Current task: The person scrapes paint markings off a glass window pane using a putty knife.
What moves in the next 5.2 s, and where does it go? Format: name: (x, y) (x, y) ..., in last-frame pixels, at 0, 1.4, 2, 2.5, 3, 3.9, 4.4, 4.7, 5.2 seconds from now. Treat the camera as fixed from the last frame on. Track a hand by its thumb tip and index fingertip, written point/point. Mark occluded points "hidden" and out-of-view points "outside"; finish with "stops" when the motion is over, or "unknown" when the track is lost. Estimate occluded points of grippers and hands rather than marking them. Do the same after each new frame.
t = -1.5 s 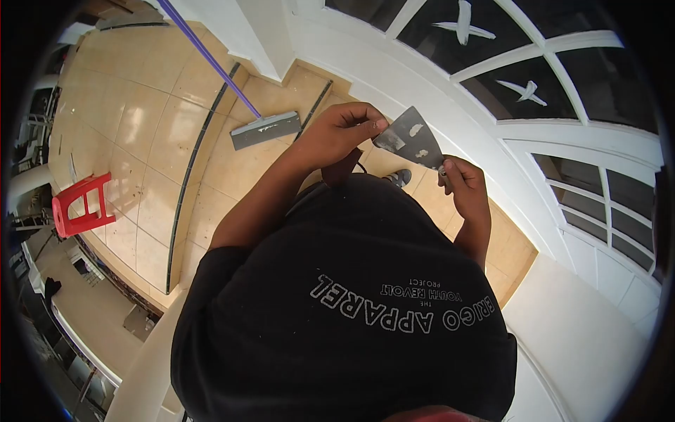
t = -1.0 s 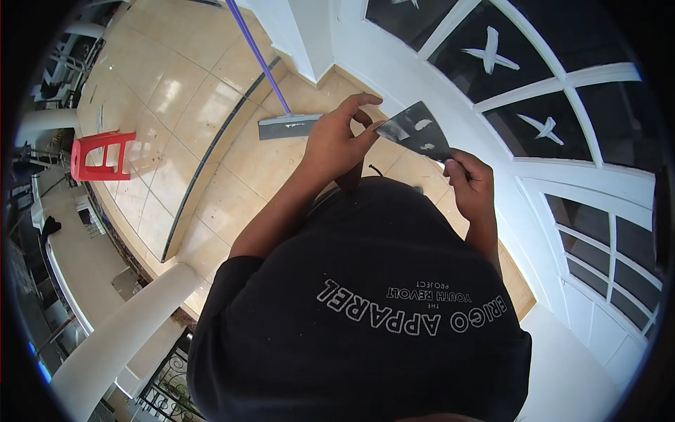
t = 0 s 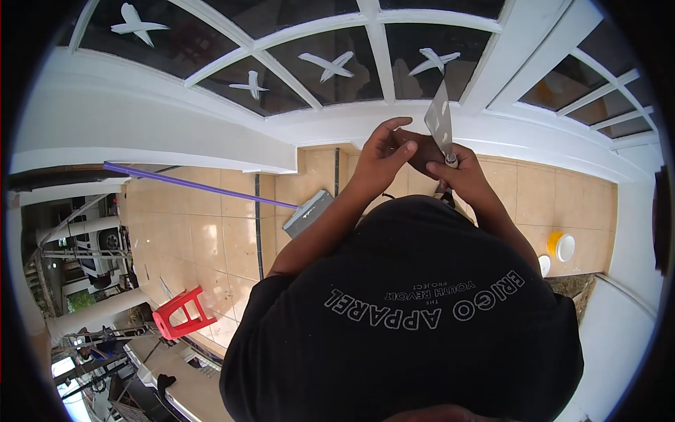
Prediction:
metal putty knife: (443, 129) (370, 113) (276, 67) (220, 56) (231, 54) (227, 55) (211, 44) (218, 41) (212, 41)
brown piece of sandpaper: (421, 151) (279, 152) (211, 107) (151, 71) (164, 74) hidden hidden hidden hidden
left hand: (415, 142)/(412, 125) (262, 132)/(252, 127) (179, 76)/(172, 73) (166, 47)/(156, 50) (190, 54)/(167, 55) (200, 58)/(181, 58) (206, 52)/(187, 48) (206, 49)/(189, 45) (201, 47)/(194, 41)
right hand: (425, 167)/(427, 161) (391, 134)/(386, 118) (292, 98)/(276, 76) (250, 77)/(220, 52) (258, 86)/(233, 59) (242, 96)/(221, 72) (225, 87)/(205, 66) (234, 84)/(211, 62) (235, 88)/(208, 61)

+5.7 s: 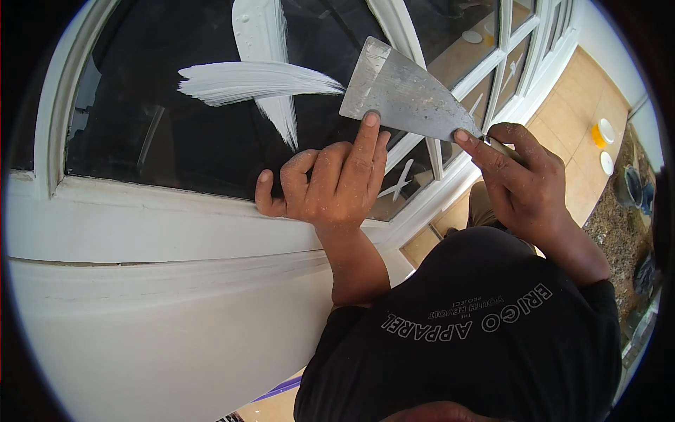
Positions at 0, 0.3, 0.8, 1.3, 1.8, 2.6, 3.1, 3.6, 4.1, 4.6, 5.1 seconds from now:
metal putty knife: (420, 103) (424, 127) (407, 142) (398, 142) (399, 142) (400, 141) (396, 143) stops
left hand: (381, 130)/(365, 119) (403, 143)/(366, 126) (401, 148)/(364, 130) (421, 186)/(369, 145) (421, 180)/(365, 144) (425, 180)/(371, 138) (401, 155)/(366, 141) (353, 156)/(364, 141) (365, 152)/(370, 141) (362, 155)/(366, 147) (357, 155)/(362, 145)
right hand: (492, 164)/(457, 135) (490, 176)/(458, 152) (479, 192)/(441, 167) (481, 199)/(437, 171) (480, 201)/(437, 172) (475, 203)/(433, 175) (471, 205)/(429, 174) (468, 209)/(430, 177) stops

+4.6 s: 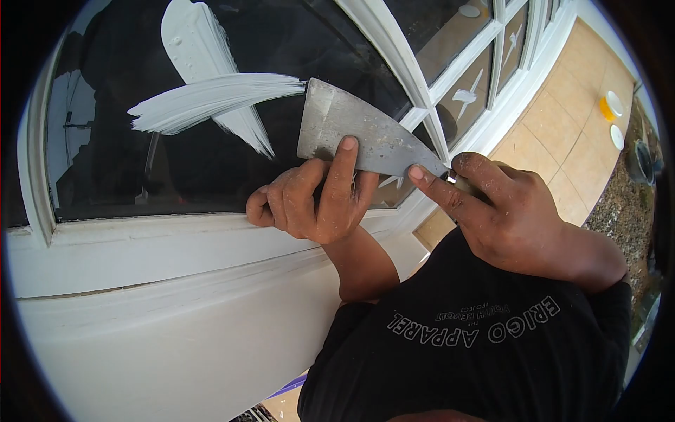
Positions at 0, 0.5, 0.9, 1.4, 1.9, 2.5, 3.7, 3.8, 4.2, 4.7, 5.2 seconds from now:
left hand: (350, 150)/(350, 143) (345, 150)/(345, 142) (351, 150)/(348, 134) (348, 146)/(352, 130) (326, 157)/(345, 132) (328, 154)/(342, 130) (341, 147)/(344, 137) (340, 148)/(343, 137) (323, 158)/(340, 139) (332, 150)/(342, 139) (334, 156)/(346, 146)
right hand: (468, 201)/(421, 171) (467, 204)/(423, 172) (467, 202)/(421, 172) (473, 197)/(423, 168) (478, 193)/(426, 165) (478, 191)/(424, 162) (479, 197)/(423, 166) (476, 197)/(422, 165) (476, 197)/(421, 167) (474, 199)/(421, 168) (469, 210)/(419, 175)

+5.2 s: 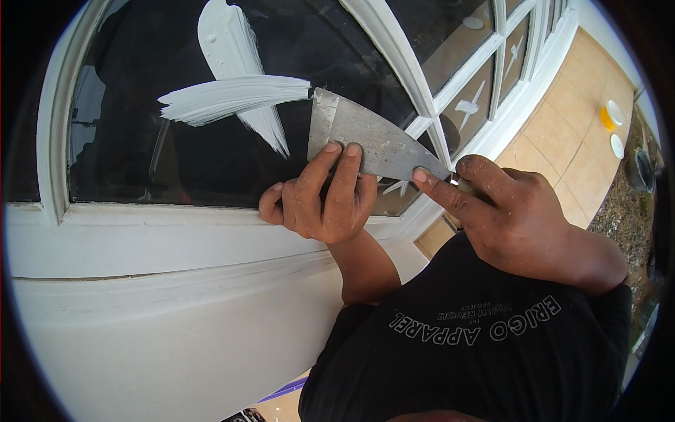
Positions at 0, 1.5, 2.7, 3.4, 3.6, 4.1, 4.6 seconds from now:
metal putty knife: (384, 146) (384, 140) (387, 136) (380, 136) (380, 137) (385, 129) (384, 127)
left hand: (345, 158)/(357, 149) (339, 161)/(354, 142) (356, 151)/(357, 136) (355, 153)/(354, 135) (353, 153)/(354, 136) (344, 154)/(355, 133) (355, 147)/(356, 128)
right hand: (470, 211)/(424, 176) (467, 204)/(425, 171) (477, 197)/(427, 167) (471, 198)/(420, 168) (470, 197)/(419, 169) (478, 192)/(425, 161) (479, 189)/(427, 159)

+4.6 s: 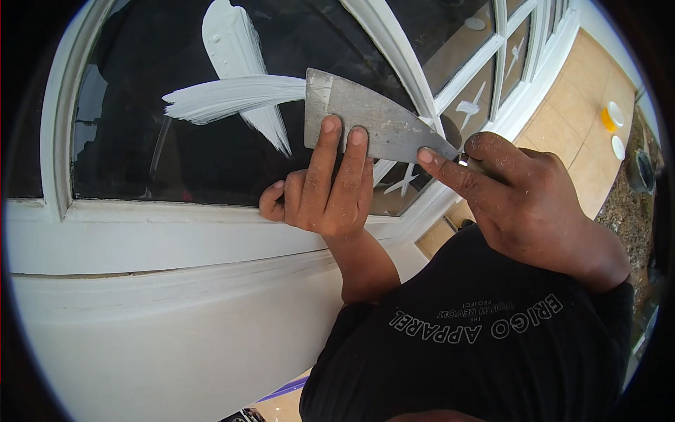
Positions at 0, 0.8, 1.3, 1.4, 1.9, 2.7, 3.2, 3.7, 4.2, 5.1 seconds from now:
left hand: (356, 145)/(358, 127) (376, 147)/(352, 125) (368, 149)/(350, 126) (366, 150)/(350, 127) (366, 156)/(366, 141) (385, 155)/(360, 129) (380, 166)/(363, 142) (387, 166)/(370, 143) (386, 165)/(369, 145) (380, 157)/(363, 134)
right hand: (480, 188)/(428, 157) (475, 185)/(430, 156) (481, 188)/(429, 159) (479, 189)/(427, 160) (471, 197)/(422, 164) (478, 185)/(426, 155) (466, 199)/(418, 169) (467, 200)/(417, 170) (467, 198)/(416, 167) (479, 180)/(426, 152)

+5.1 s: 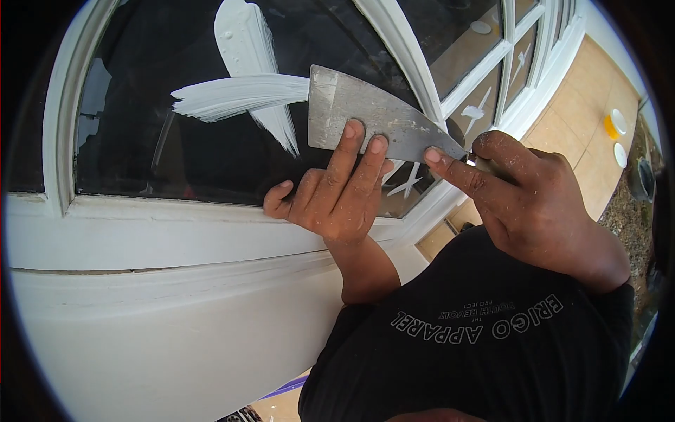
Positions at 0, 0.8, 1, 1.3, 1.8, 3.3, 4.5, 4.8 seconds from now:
right hand: (485, 185)/(435, 156) (482, 187)/(434, 157) (480, 190)/(430, 161) (482, 192)/(432, 164) (478, 194)/(428, 165) (475, 199)/(425, 170) (483, 187)/(430, 161) (479, 193)/(424, 166)

